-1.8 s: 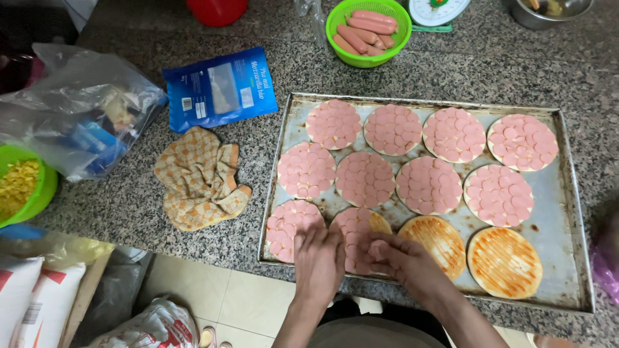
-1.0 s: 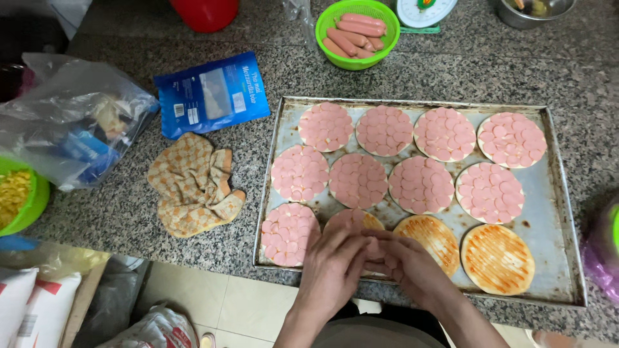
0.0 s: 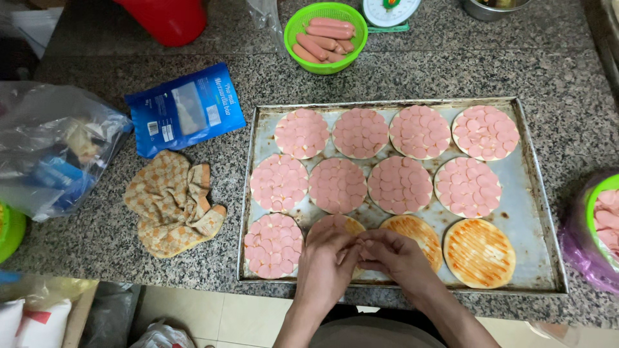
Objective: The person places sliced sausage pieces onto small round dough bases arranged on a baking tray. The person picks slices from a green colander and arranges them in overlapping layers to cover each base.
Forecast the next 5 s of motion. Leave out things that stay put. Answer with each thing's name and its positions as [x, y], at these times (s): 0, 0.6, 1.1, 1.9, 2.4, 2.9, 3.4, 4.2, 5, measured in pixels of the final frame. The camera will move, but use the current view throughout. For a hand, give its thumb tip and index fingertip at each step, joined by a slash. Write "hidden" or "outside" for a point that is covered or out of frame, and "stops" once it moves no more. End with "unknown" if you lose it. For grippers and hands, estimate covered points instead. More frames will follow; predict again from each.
handful of sausage slices: [368, 251] [372, 257] [374, 262] [376, 257] [376, 257] [393, 257] [394, 253] [379, 251] [394, 250]
left hand: [358, 245]/[360, 242] [359, 247]/[361, 241] [361, 255]/[363, 247] [356, 253]/[362, 253] [367, 244]/[363, 252] [354, 229]/[358, 228] [353, 218]/[346, 204] [368, 238]/[367, 244] [365, 234]/[365, 234]
right hand: [368, 244]/[359, 238] [368, 241]/[366, 252] [367, 242]/[372, 257] [375, 241]/[356, 239] [368, 252]/[364, 254] [386, 254]/[375, 244] [387, 245]/[384, 253] [374, 251]/[367, 251] [388, 244]/[379, 236]

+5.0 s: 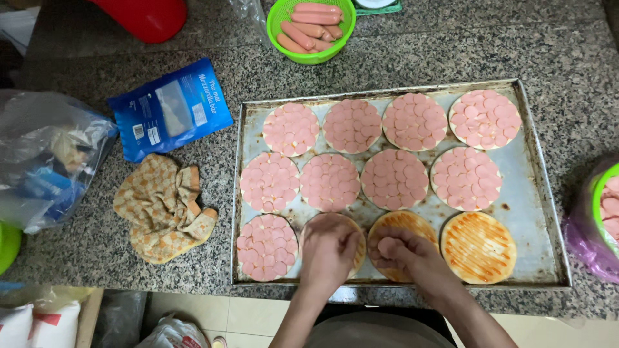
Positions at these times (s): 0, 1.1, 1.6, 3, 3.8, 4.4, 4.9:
handful of sausage slices: [389, 248] [383, 252] [387, 250] [390, 247] [382, 256] [375, 266] [374, 265]
left hand: [357, 235]/[357, 234] [363, 252]/[380, 232] [337, 236]/[338, 229] [347, 249]/[347, 255] [357, 252]/[348, 260] [364, 264]/[359, 264] [358, 266]/[362, 265]
right hand: [382, 242]/[373, 234] [386, 238]/[374, 243] [381, 244]/[382, 250] [391, 244]/[384, 242] [389, 251]/[375, 248] [373, 255]/[361, 254] [369, 260]/[358, 255]

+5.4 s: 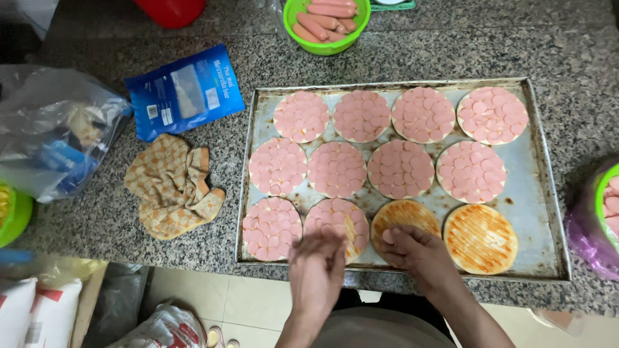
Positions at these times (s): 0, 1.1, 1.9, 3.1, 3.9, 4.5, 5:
handful of sausage slices: [390, 238] [374, 243] [387, 238] [392, 243] [385, 248] [376, 243] [376, 245]
left hand: [344, 246]/[346, 238] [361, 244]/[359, 240] [348, 219]/[345, 223] [356, 231]/[350, 235] [377, 234]/[374, 227] [366, 236]/[365, 241] [365, 243]/[367, 236]
right hand: [389, 234]/[385, 232] [379, 242]/[373, 235] [384, 235]/[384, 232] [388, 240]/[384, 226] [390, 230]/[373, 239] stops

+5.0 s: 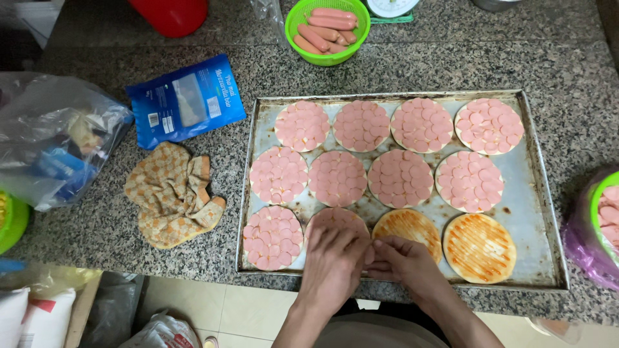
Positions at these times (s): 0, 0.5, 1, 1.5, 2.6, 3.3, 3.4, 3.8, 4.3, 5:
handful of sausage slices: [374, 253] [374, 252] [389, 247] [381, 250] [472, 225] [448, 235] [447, 236] [430, 239] [467, 252] [468, 250]
left hand: [364, 252]/[366, 245] [362, 250]/[364, 246] [348, 249]/[345, 248] [360, 248]/[356, 250] [404, 218]/[402, 211] [403, 209]/[392, 197] [404, 209]/[392, 196] [432, 230]/[435, 228] [410, 225]/[407, 225] [404, 224]/[396, 225]
right hand: [376, 246]/[369, 250] [374, 246]/[371, 250] [394, 237]/[384, 244] [386, 255]/[375, 244] [477, 229]/[477, 221] [449, 235]/[447, 232] [443, 235]/[443, 235] [433, 234]/[426, 230] [453, 228]/[440, 226] [463, 211]/[440, 219]

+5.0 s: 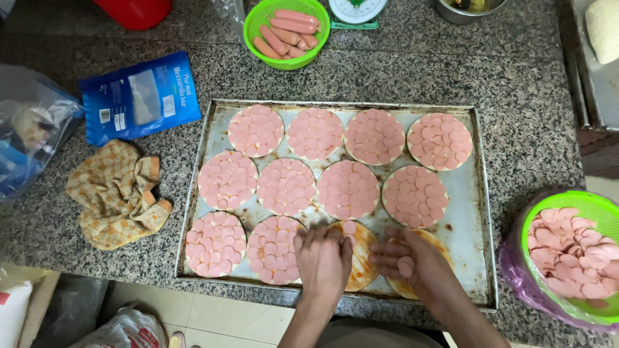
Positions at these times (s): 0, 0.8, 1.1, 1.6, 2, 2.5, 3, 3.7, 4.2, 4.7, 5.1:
sausage slice: hidden hidden hidden hidden [370, 257] [365, 263] [356, 265] [347, 268] stops
left hand: [348, 237]/[341, 237] [368, 261]/[371, 253] [339, 253]/[344, 250] [349, 251]/[339, 249] [355, 258]/[353, 245] [341, 260]/[349, 253] [352, 268]/[354, 255] [345, 265]/[339, 266] [343, 263]/[336, 255] [416, 284]/[412, 281] [438, 301]/[422, 303]
right hand: [404, 228]/[384, 234] [383, 254]/[377, 234] [386, 250]/[379, 235] [387, 250]/[386, 258] [371, 260]/[369, 257] [372, 260]/[365, 255] [361, 268]/[358, 263] [383, 251]/[374, 251] [384, 257]/[377, 257] [499, 234]/[488, 227] [550, 256]/[539, 223]

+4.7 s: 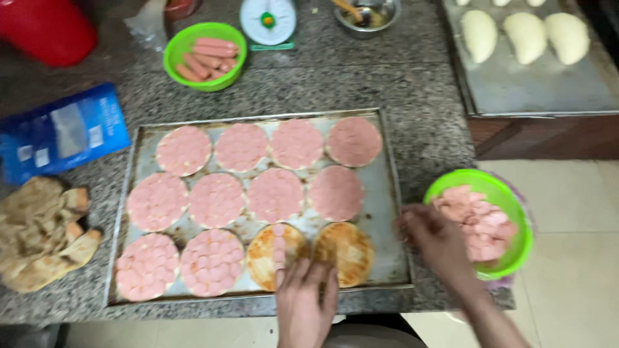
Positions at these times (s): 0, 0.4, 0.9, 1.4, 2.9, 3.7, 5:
handful of sausage slices: hidden hidden [462, 210] [464, 214] [298, 266] [299, 264] [317, 257]
sausage slice: hidden hidden hidden hidden [293, 261] [292, 260] [281, 284]
left hand: [333, 271]/[331, 270] [357, 285]/[346, 290] [372, 295]/[364, 294] [406, 280]/[399, 276] [282, 263]/[287, 255] [281, 261]/[282, 255] [276, 282]/[274, 284]
right hand: [408, 216]/[401, 212] [457, 230]/[445, 202] [463, 204]/[455, 196] [478, 196]/[455, 200] [304, 262]/[296, 258] [301, 249]/[299, 260] [314, 255]/[314, 249]

